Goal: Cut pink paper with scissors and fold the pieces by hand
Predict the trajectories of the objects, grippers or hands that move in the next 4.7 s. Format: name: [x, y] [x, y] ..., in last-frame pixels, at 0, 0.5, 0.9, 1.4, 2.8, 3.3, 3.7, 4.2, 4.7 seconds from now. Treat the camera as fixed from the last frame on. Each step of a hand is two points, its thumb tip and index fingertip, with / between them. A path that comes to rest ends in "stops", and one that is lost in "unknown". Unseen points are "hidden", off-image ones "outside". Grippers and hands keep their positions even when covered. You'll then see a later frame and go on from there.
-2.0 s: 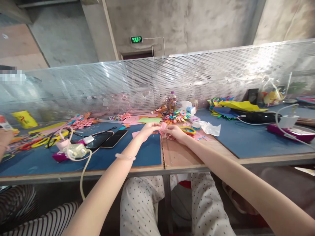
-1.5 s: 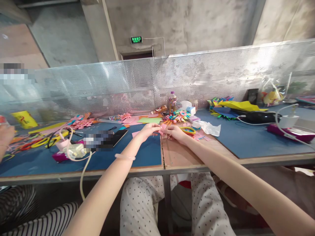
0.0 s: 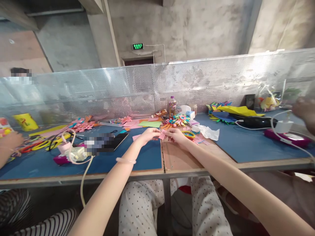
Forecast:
right hand: [163, 132]/[166, 137] [164, 131]/[166, 135] [164, 131]/[167, 135] [163, 132]/[165, 129] stops

